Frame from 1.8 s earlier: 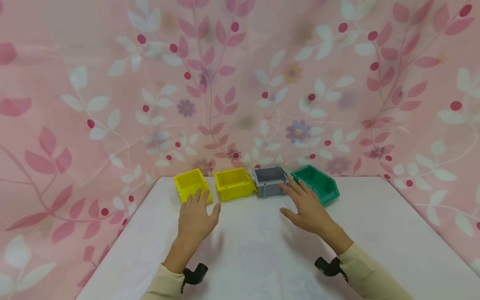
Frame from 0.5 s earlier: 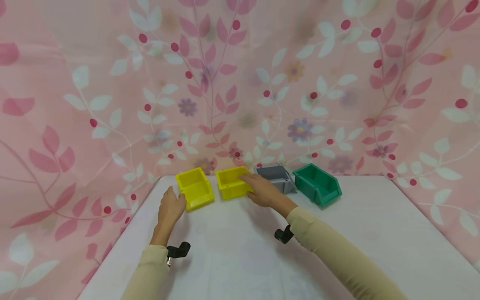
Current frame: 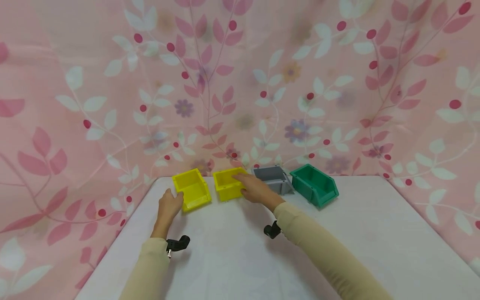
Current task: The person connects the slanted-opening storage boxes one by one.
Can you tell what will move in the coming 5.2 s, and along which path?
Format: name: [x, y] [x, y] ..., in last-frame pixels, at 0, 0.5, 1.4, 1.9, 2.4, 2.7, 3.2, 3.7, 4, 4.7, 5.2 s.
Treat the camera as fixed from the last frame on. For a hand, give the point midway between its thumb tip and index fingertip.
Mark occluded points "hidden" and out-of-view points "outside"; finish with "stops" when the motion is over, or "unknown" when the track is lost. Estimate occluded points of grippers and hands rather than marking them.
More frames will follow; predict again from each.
yellow storage box: [192, 189] [191, 189] [192, 191] [192, 192] [196, 194] [204, 196] [217, 203] [229, 212] [236, 221] [249, 239] [252, 243]
left hand: [171, 192] [177, 194] [179, 200] [176, 203] [178, 202] [186, 203] [200, 210] [211, 220] [218, 228] [231, 246] [237, 245]
right hand: [235, 185] [232, 187] [226, 186] [220, 186] [226, 184] [233, 182] [239, 182] [252, 189] [260, 198] [274, 204] [277, 205]

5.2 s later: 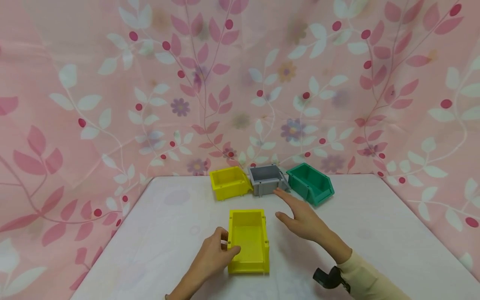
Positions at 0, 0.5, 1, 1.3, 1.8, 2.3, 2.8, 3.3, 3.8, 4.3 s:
left hand: [234, 244] [235, 222] stops
right hand: [273, 204] [271, 200] [268, 198] [262, 195] [257, 190] [250, 187] [246, 186] [243, 184] [240, 184] [237, 185]

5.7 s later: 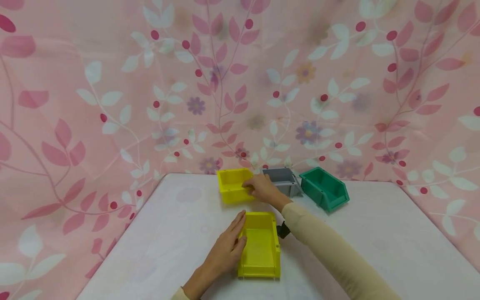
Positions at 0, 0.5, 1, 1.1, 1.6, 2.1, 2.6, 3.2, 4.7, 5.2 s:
yellow storage box: [238, 186] [240, 180] [241, 178] [242, 178] [251, 174] [264, 172] [272, 174] [282, 181] [293, 203] [295, 207]
right hand: [244, 190] [244, 185] [245, 185] [246, 185] [254, 181] [267, 179] [274, 183] [284, 191] [292, 213] [291, 218]

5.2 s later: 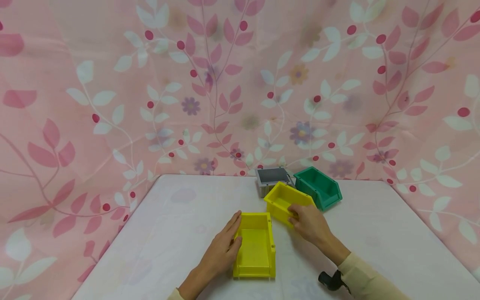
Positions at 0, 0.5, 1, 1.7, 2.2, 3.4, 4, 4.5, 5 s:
yellow storage box: [289, 206] [290, 210] [291, 211] [295, 208] [298, 206] [304, 212] [302, 224] [299, 231] [298, 234]
right hand: [286, 217] [286, 217] [291, 194] [296, 194] [303, 193] [315, 201] [312, 213] [310, 220] [309, 224]

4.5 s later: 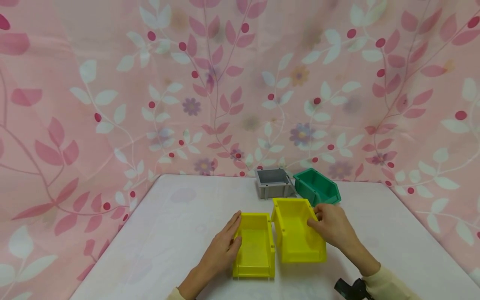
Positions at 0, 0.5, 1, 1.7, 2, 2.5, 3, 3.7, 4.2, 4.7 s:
yellow storage box: [299, 231] [297, 234] [297, 235] [296, 236] [297, 236] [297, 236] [297, 237] [296, 239] stops
right hand: [309, 220] [308, 224] [309, 228] [264, 206] [258, 207] [254, 210] [254, 212] [253, 215] unknown

